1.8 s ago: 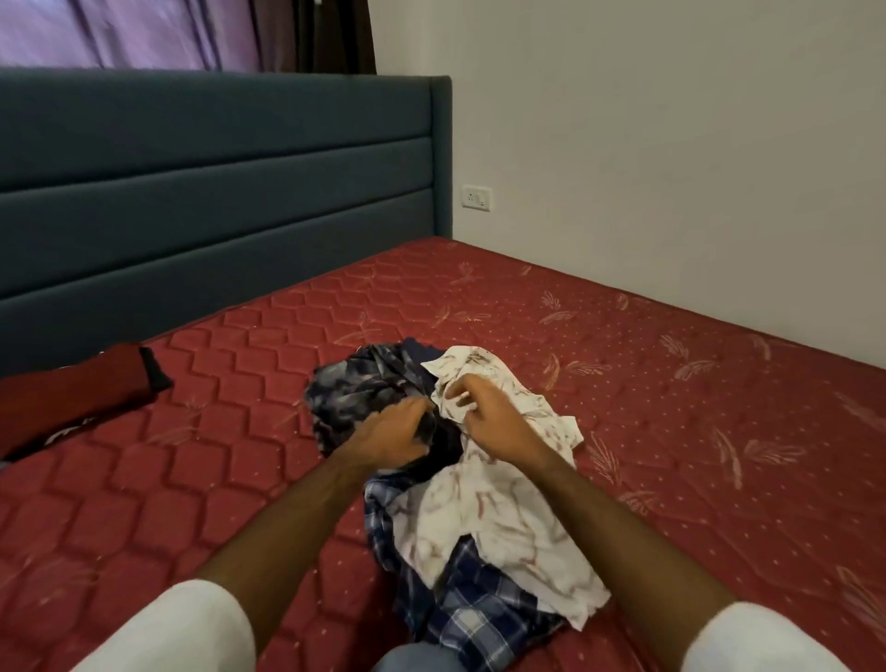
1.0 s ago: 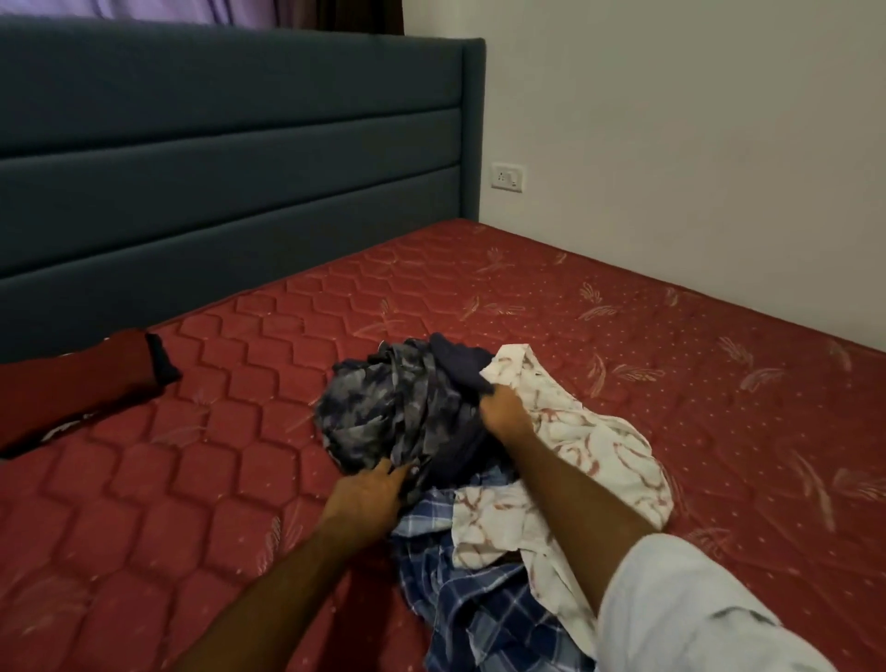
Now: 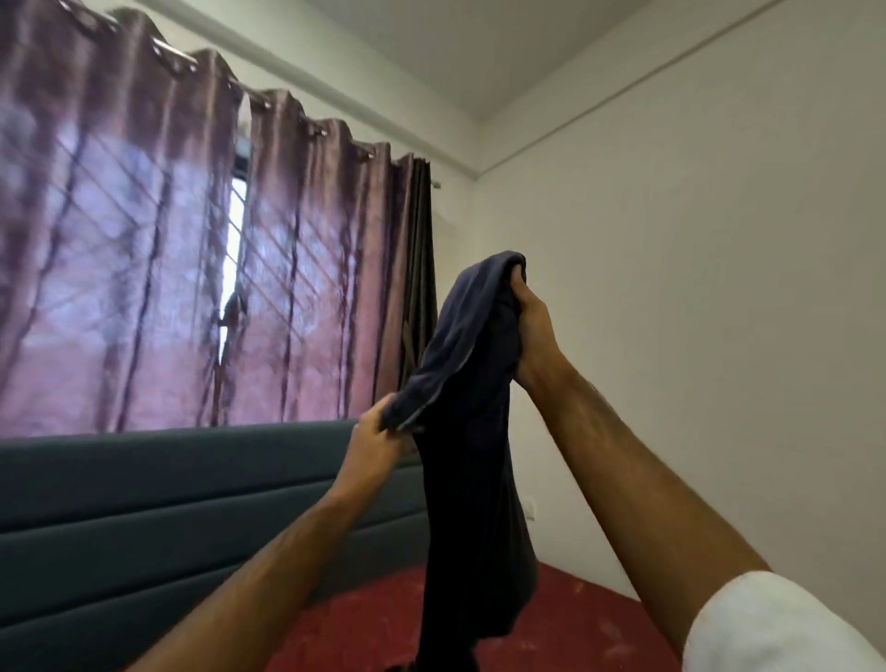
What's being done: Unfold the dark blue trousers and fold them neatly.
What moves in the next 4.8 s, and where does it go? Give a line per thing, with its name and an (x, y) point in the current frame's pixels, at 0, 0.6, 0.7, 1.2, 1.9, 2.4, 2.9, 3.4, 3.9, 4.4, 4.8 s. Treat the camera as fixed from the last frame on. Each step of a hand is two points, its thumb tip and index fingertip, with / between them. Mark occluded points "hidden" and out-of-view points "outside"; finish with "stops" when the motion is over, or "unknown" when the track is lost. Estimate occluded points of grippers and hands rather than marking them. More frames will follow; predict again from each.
dark blue trousers: (471, 450) (226, 424) (91, 446) (96, 564) (48, 644) (24, 592) (37, 522) (64, 507) (79, 510) (92, 524) (101, 537)
left hand: (407, 420)/(416, 385) (124, 167)/(149, 156) (76, 138)/(84, 125) (98, 369)/(79, 319) outside outside outside outside outside outside (79, 319)/(87, 304)
right hand: (517, 264)/(481, 272) (297, 355)/(263, 343) (252, 304)/(216, 301) (136, 274)/(144, 304) (196, 403)/(211, 377) (221, 339)/(221, 336) (238, 285)/(249, 300) (274, 272)/(253, 273) (280, 286)/(265, 296) (269, 296)/(257, 314) (133, 315)/(139, 327)

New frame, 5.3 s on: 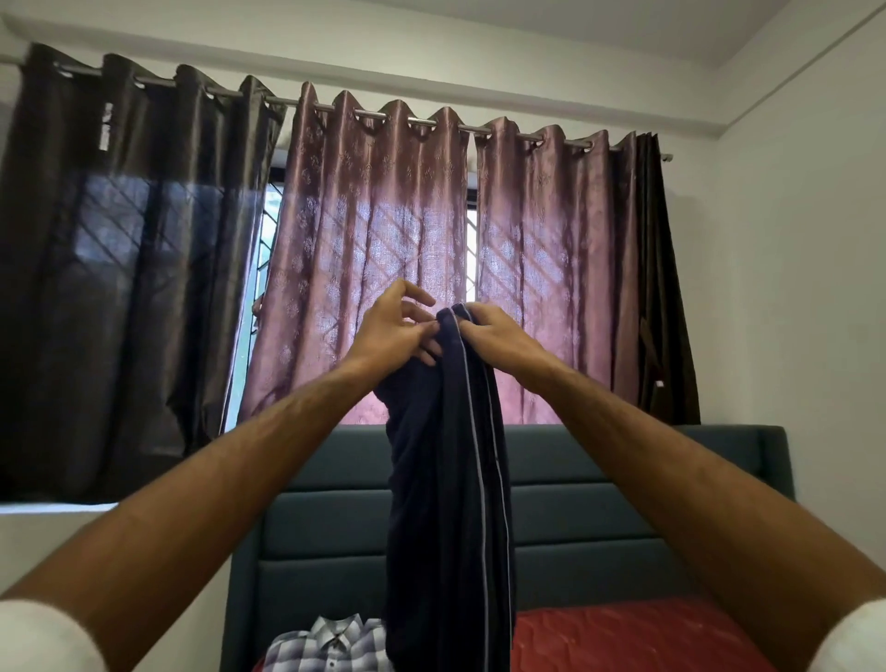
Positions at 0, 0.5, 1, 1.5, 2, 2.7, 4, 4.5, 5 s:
dark blue trousers: (446, 506) (427, 503) (470, 390) (468, 286) (463, 267) (451, 465) outside outside outside
left hand: (431, 328)/(425, 309) (439, 337)/(409, 339) (434, 170)/(421, 154) outside outside (409, 269)/(410, 285) outside/(514, 649) outside outside
right hand: (447, 312)/(447, 335) (469, 311)/(459, 311) (520, 169)/(506, 198) outside/(535, 56) outside (499, 268)/(491, 300) (564, 660)/(576, 667) outside outside

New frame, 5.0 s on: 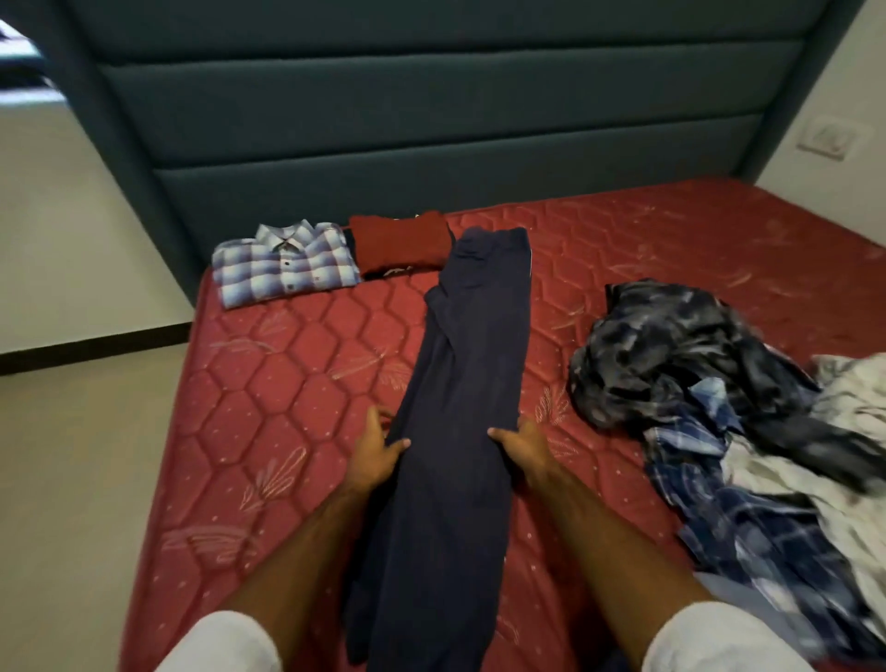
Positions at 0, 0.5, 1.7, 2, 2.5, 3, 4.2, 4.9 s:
dark blue trousers: (454, 430) (450, 446) (460, 443) (456, 441) (456, 449) (455, 462) (469, 458) (438, 451)
left hand: (403, 450)/(389, 426) (402, 553)/(379, 507) outside/(365, 597) (353, 663)/(375, 606) (377, 663)/(374, 623) outside/(333, 638) (446, 513)/(471, 531) (377, 584)/(373, 558)
right hand: (485, 435)/(488, 431) (417, 535)/(443, 516) outside/(395, 629) (385, 660)/(395, 624) (403, 643)/(390, 604) outside/(398, 664) (526, 570)/(518, 553) (427, 578)/(444, 552)

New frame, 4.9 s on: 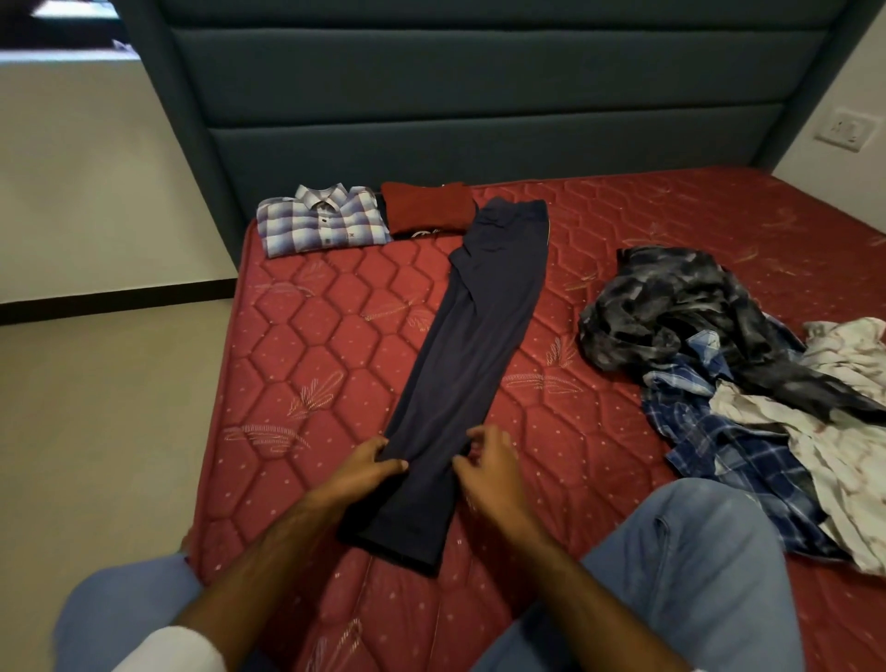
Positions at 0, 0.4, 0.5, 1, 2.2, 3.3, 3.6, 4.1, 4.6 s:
dark blue trousers: (464, 367) (466, 363) (466, 364) (465, 361) (459, 368) (457, 376) (466, 352) (478, 328) (475, 333)
left hand: (410, 464)/(403, 455) (402, 448)/(407, 434) (399, 447)/(406, 433) (405, 444)/(410, 439) (359, 544)/(364, 513) (337, 550)/(346, 554) (387, 411)/(400, 407) (432, 331)/(440, 327) (444, 332)/(434, 337)
right hand: (451, 463)/(464, 452) (446, 454)/(450, 456) (443, 456)/(448, 456) (432, 448)/(428, 463) (409, 554)/(423, 511) (425, 569)/(411, 564) (472, 437)/(460, 431) (497, 352)/(493, 340) (512, 341)/(520, 346)

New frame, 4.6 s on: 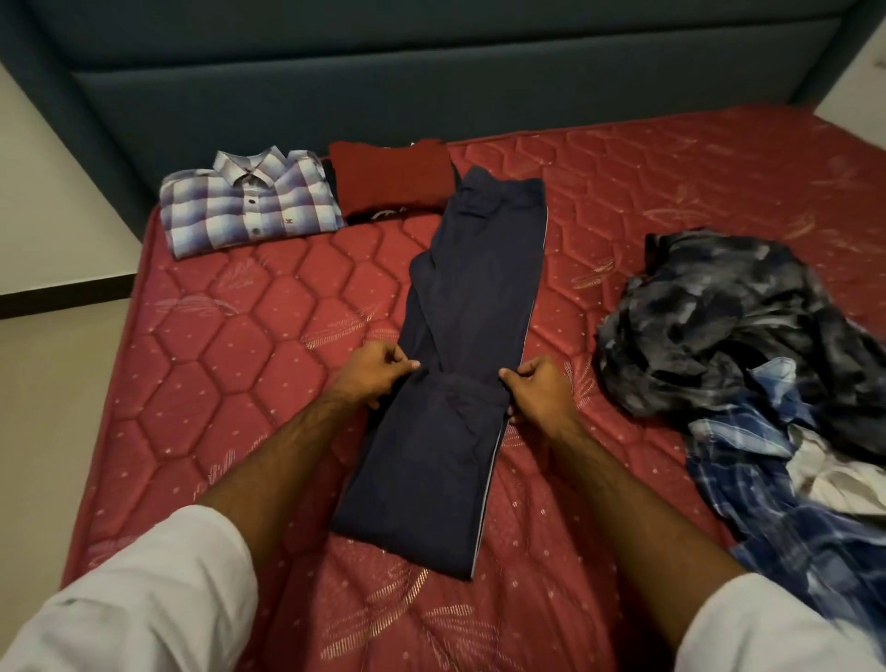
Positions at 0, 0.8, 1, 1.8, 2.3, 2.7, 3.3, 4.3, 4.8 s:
dark blue trousers: (457, 363) (462, 378) (458, 386) outside outside (434, 469) (425, 511) (394, 541) (393, 538)
left hand: (414, 362)/(400, 370) (407, 476)/(418, 422) (368, 549)/(408, 473) outside (363, 486)/(358, 479) (412, 460)/(414, 406) (363, 595)/(407, 525) (360, 459)/(339, 421) (369, 412)/(368, 424)
right hand: (506, 372)/(517, 378) (436, 537)/(436, 459) (443, 568)/(428, 480) outside (503, 515)/(469, 516) (480, 425)/(483, 383) (478, 618)/(438, 538) (426, 430)/(467, 407) (443, 498)/(489, 432)

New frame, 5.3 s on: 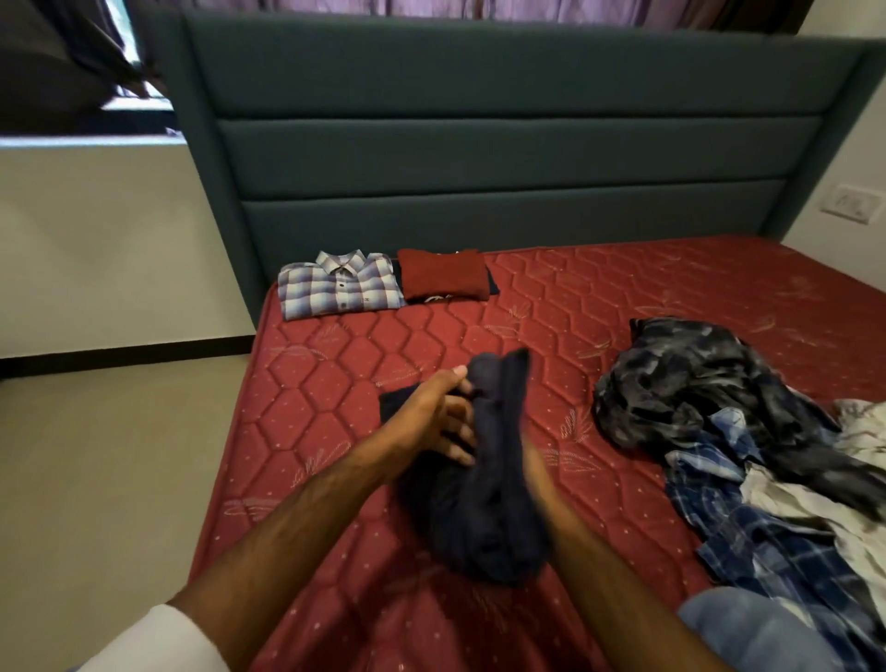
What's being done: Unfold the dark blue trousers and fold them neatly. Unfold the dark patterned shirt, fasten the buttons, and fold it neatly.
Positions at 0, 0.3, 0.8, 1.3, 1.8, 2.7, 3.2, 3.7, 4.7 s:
dark blue trousers: (478, 478) (470, 497) (457, 525) (398, 401) (319, 340) (341, 338) stops
dark patterned shirt: (695, 388) (695, 388) (695, 388) (695, 388) (695, 388) (695, 388) (686, 375) (698, 385) (626, 429)
white shirt with red pattern: (831, 499) (831, 499) (831, 499) (831, 499) (831, 499) (831, 499) outside (847, 540) (847, 540)
left hand: (473, 375)/(480, 399) (442, 427)/(452, 417) (420, 509)/(423, 503) (363, 370)/(358, 362) (274, 356)/(266, 351) (487, 460)/(477, 433) (680, 426)/(696, 382) (696, 433)/(676, 396) (560, 493)/(551, 490)

